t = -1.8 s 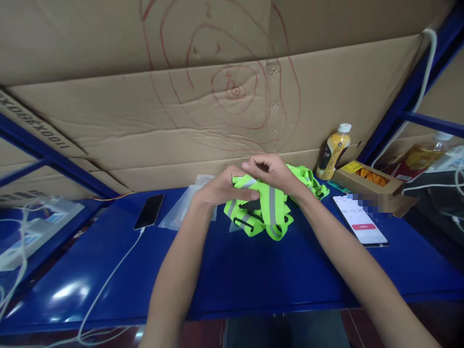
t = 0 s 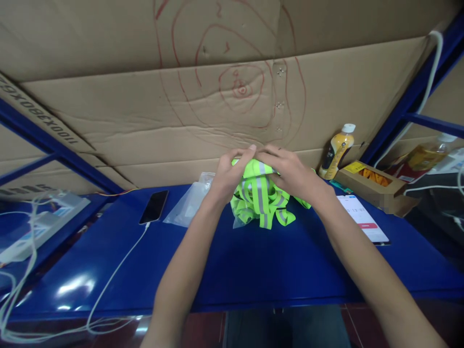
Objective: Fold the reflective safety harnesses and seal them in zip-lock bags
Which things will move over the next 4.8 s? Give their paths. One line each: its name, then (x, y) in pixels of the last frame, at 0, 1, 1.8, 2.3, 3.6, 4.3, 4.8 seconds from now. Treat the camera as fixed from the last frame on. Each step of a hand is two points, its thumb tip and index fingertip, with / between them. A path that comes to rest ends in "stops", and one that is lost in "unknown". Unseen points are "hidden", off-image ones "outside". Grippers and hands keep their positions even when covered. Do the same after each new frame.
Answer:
neon green reflective harness: (258, 188) (271, 177) (269, 183) (271, 178) (263, 223) (276, 218) (278, 216)
right hand: (272, 169)/(245, 159) (270, 175)/(271, 168) (272, 187)/(266, 172) (279, 167)/(260, 159) (283, 222)/(259, 216) (272, 211)/(272, 202) (275, 206)/(274, 198)

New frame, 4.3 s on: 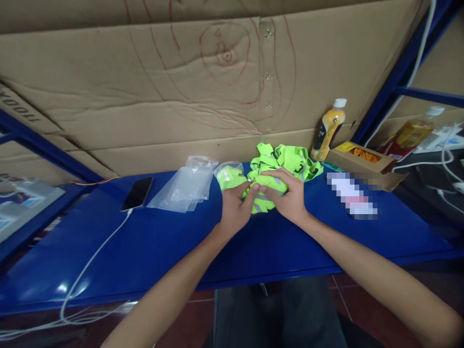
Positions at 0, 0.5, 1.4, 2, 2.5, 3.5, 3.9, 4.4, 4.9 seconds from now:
neon green reflective harness: (265, 191) (267, 190) (267, 189) (261, 196) (265, 198) (273, 184) (291, 169) (278, 177) (270, 186)
clear zip-lock bag: (194, 181) (194, 181) (194, 181) (194, 181) (194, 181) (197, 175) (225, 158) (249, 178) (225, 192)
left hand: (263, 184)/(255, 199) (275, 198)/(264, 194) (265, 190)/(264, 167) (247, 177)/(248, 193) (254, 188)/(270, 177) (212, 183)/(186, 165) (225, 178)/(206, 138) (262, 196)/(247, 159) (264, 194)/(250, 175)
right hand: (260, 183)/(261, 175) (264, 177)/(263, 172) (256, 190)/(261, 169) (248, 207)/(253, 183) (258, 202)/(258, 182) (271, 182)/(278, 167) (292, 161)/(299, 149) (269, 180)/(280, 162) (259, 189)/(266, 173)

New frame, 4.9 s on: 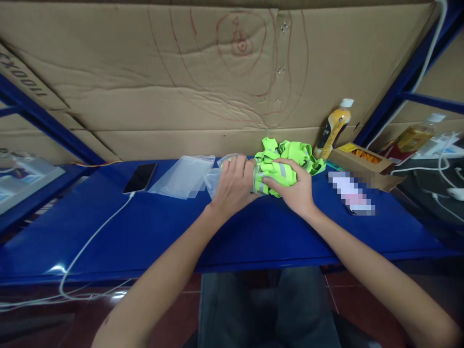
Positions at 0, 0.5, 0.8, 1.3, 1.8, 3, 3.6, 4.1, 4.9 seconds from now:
neon green reflective harness: (275, 177) (271, 180) (269, 181) (267, 182) (265, 184) (265, 193) (264, 182) (265, 184) (258, 179)
left hand: (268, 185)/(255, 166) (264, 187)/(256, 173) (259, 195)/(258, 172) (261, 196)/(262, 159) (258, 196)/(256, 174) (259, 193)/(261, 181) (262, 194)/(255, 171) (259, 192)/(259, 161) (261, 190)/(252, 171)
right hand: (264, 179)/(271, 164) (260, 186)/(272, 174) (258, 183)/(269, 174) (260, 186)/(264, 177) (263, 186)/(266, 179) (259, 190)/(264, 188) (263, 186)/(261, 175) (256, 185)/(266, 179) (256, 193)/(257, 184)

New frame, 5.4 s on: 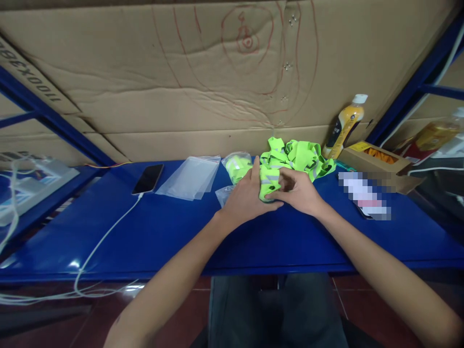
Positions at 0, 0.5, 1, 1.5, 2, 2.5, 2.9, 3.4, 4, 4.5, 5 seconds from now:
neon green reflective harness: (269, 183) (267, 187) (239, 191) (247, 205) (261, 198) (265, 198) (255, 189) (258, 190) (261, 189) (260, 185) (218, 174)
clear zip-lock bag: (238, 193) (238, 191) (239, 191) (248, 196) (263, 194) (265, 194) (256, 185) (258, 187) (261, 186) (260, 181) (215, 169)
left hand: (279, 205)/(259, 157) (275, 205)/(266, 155) (276, 200)/(271, 154) (260, 159)/(252, 139) (280, 196)/(277, 172) (261, 166)/(266, 170) (245, 155)/(251, 168) (253, 161)/(255, 166) (253, 161)/(254, 165) (268, 172)/(261, 164) (216, 147)/(211, 153)
right hand: (265, 198)/(279, 187) (272, 198)/(266, 178) (265, 199)/(264, 205) (263, 194)/(264, 196) (272, 173)/(290, 167) (279, 173)/(281, 172) (288, 164)/(290, 164) (281, 167)/(284, 173) (284, 165)/(287, 173) (273, 156)/(274, 157) (276, 164)/(275, 172)

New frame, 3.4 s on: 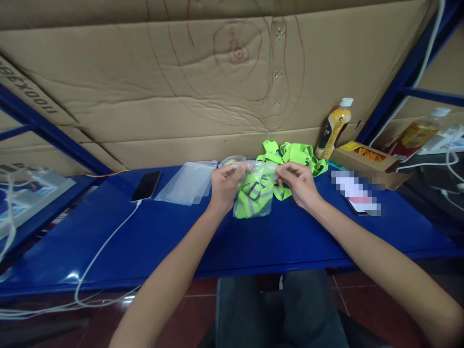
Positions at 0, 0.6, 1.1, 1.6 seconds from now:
neon green reflective harness: (254, 192) (256, 191) (255, 188) (215, 178)
clear zip-lock bag: (254, 189) (256, 189) (255, 184) (213, 173)
left hand: (249, 164)/(251, 169) (248, 165)/(250, 169) (263, 175)/(257, 168) (213, 152)/(208, 158)
right hand: (275, 170)/(279, 175) (278, 168)/(281, 175) (267, 159)/(268, 160) (271, 167)/(270, 175)

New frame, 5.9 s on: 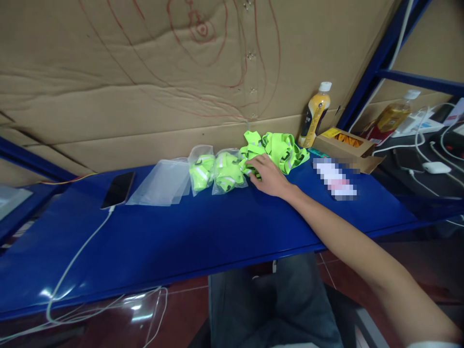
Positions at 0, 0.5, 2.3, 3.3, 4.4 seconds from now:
neon green reflective harness: (254, 155) (253, 159) (280, 109) (242, 136) (244, 129)
right hand: (250, 175)/(243, 166) (258, 169)/(258, 163) outside/(314, 16) unknown

